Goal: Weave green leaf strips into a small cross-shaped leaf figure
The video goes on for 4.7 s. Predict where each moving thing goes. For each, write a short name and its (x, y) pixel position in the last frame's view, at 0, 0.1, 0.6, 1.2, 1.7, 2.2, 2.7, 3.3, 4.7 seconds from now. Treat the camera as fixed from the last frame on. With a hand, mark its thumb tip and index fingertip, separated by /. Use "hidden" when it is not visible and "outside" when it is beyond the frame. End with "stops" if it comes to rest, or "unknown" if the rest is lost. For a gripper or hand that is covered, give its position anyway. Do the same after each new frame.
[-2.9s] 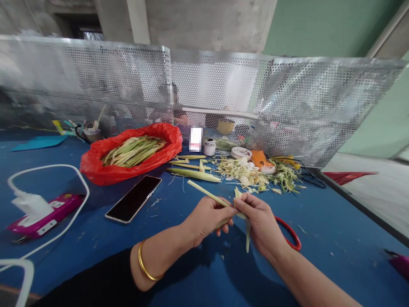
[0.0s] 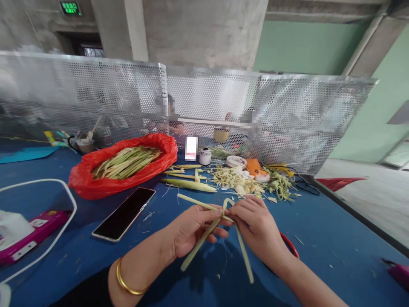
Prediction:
woven green leaf strip figure: (225, 211) (225, 211) (225, 213) (223, 214) (225, 221) (220, 209) (209, 203) (228, 215) (222, 216)
left hand: (227, 210)/(228, 214) (227, 210)/(227, 213) (228, 212)/(228, 218) (226, 207)/(231, 218) (231, 223)/(233, 227) (220, 209)/(224, 208) (212, 199)/(214, 203) (233, 220)/(237, 217) (226, 222)/(229, 214)
right hand: (231, 211)/(229, 222) (229, 213)/(227, 224) (229, 214)/(230, 227) (224, 214)/(220, 220) (227, 211)/(224, 218) (225, 216)/(223, 221) (226, 217)/(228, 228) (228, 211)/(227, 213) (233, 211)/(230, 205)

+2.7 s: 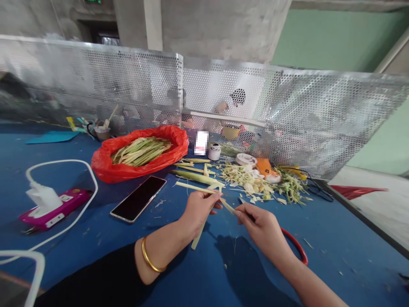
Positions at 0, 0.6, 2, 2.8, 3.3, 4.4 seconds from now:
woven green leaf strip figure: (219, 196) (239, 209) (233, 209) (237, 217) (232, 220) (222, 202)
left hand: (222, 193)/(224, 196) (244, 214)/(247, 212) (237, 215)/(239, 208) (246, 221)/(240, 235) (243, 214)/(239, 224) (230, 196)/(230, 194)
right hand: (235, 211)/(237, 221) (240, 205)/(238, 207) (244, 206)/(241, 200) (241, 209)/(236, 212) (238, 225)/(232, 227) (234, 226)/(221, 220)

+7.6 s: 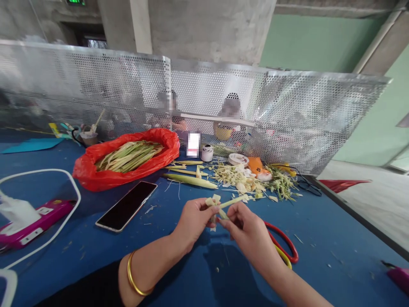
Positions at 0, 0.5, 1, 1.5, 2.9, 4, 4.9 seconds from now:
woven green leaf strip figure: (216, 206) (222, 211) (229, 211) (218, 205) (226, 213) (242, 245) (234, 233)
left hand: (225, 207)/(223, 209) (230, 216)/(226, 216) (235, 222)/(235, 221) (223, 207)/(221, 207) (227, 216)/(218, 213) (238, 254)/(232, 266) (246, 238)/(236, 246)
right hand: (222, 218)/(228, 219) (227, 217)/(222, 219) (233, 209)/(239, 219) (230, 212)/(231, 211) (231, 212)/(233, 219) (237, 202)/(241, 213) (231, 211)/(230, 216)

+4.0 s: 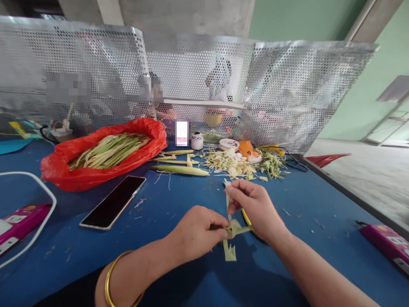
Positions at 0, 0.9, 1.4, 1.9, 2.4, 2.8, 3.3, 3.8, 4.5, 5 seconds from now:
woven green leaf strip figure: (231, 228) (223, 217) (221, 224) (216, 202) (204, 192) (210, 193) (204, 188) (205, 189) (215, 202) (222, 210)
left hand: (228, 236)/(223, 248) (235, 220)/(226, 229) (239, 225)/(228, 233) (227, 203)/(226, 213) (214, 188)/(215, 194) (222, 198)/(220, 198) (210, 189)/(210, 187) (214, 193)/(214, 188) (223, 200)/(221, 204) (226, 207)/(229, 214)
right hand: (225, 187)/(229, 197) (219, 196)/(218, 201) (214, 205)/(211, 210) (229, 182)/(232, 196) (222, 203)/(222, 208) (207, 209)/(207, 223) (206, 222)/(206, 239) (220, 199)/(220, 196) (221, 193)/(220, 202) (218, 194)/(225, 205)

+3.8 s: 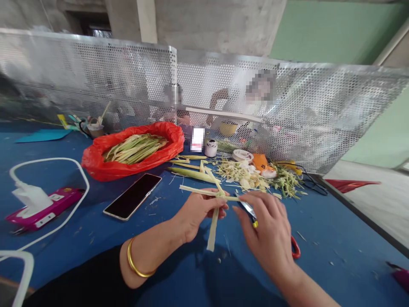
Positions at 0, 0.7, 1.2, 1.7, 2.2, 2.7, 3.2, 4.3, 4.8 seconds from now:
woven green leaf strip figure: (220, 196) (229, 210) (236, 219) (237, 226) (227, 209) (225, 211) (231, 211) (237, 228) (229, 212)
left hand: (230, 201)/(229, 196) (239, 209)/(235, 213) (240, 218)/(242, 225) (243, 224)/(243, 232) (236, 211)/(229, 215) (234, 211)/(227, 212) (236, 215)/(232, 218) (245, 226)/(236, 243) (236, 204)/(235, 218)
right hand: (236, 208)/(236, 205) (236, 202)/(233, 211) (234, 202)/(239, 215) (238, 198)/(243, 211) (234, 216)/(237, 228) (235, 217)/(244, 231) (246, 201)/(249, 214) (236, 204)/(242, 216) (251, 194)/(248, 201)

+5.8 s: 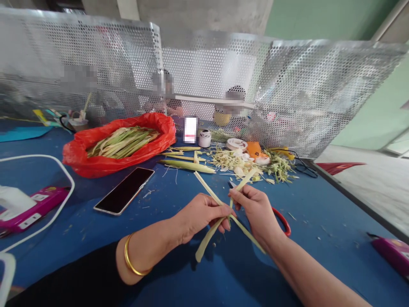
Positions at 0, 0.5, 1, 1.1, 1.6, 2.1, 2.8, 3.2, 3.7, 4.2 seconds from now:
woven green leaf strip figure: (229, 211) (219, 195) (220, 187) (220, 187) (220, 189) (220, 190) (217, 186) (219, 193) (216, 189) (224, 204)
left hand: (236, 208)/(236, 218) (227, 193)/(223, 198) (225, 190)/(226, 186) (226, 191)/(226, 185) (229, 193)/(226, 190) (227, 193)/(224, 189) (218, 186)/(220, 187) (225, 192)/(222, 196) (221, 183)/(220, 191) (231, 205)/(227, 213)
right hand: (228, 188)/(233, 199) (227, 198)/(230, 208) (229, 193)/(229, 199) (221, 197)/(224, 208) (220, 200)/(224, 218) (219, 202)/(222, 219) (227, 196)/(228, 197) (223, 201)/(229, 217) (223, 195)/(224, 209) (227, 192)/(229, 201)

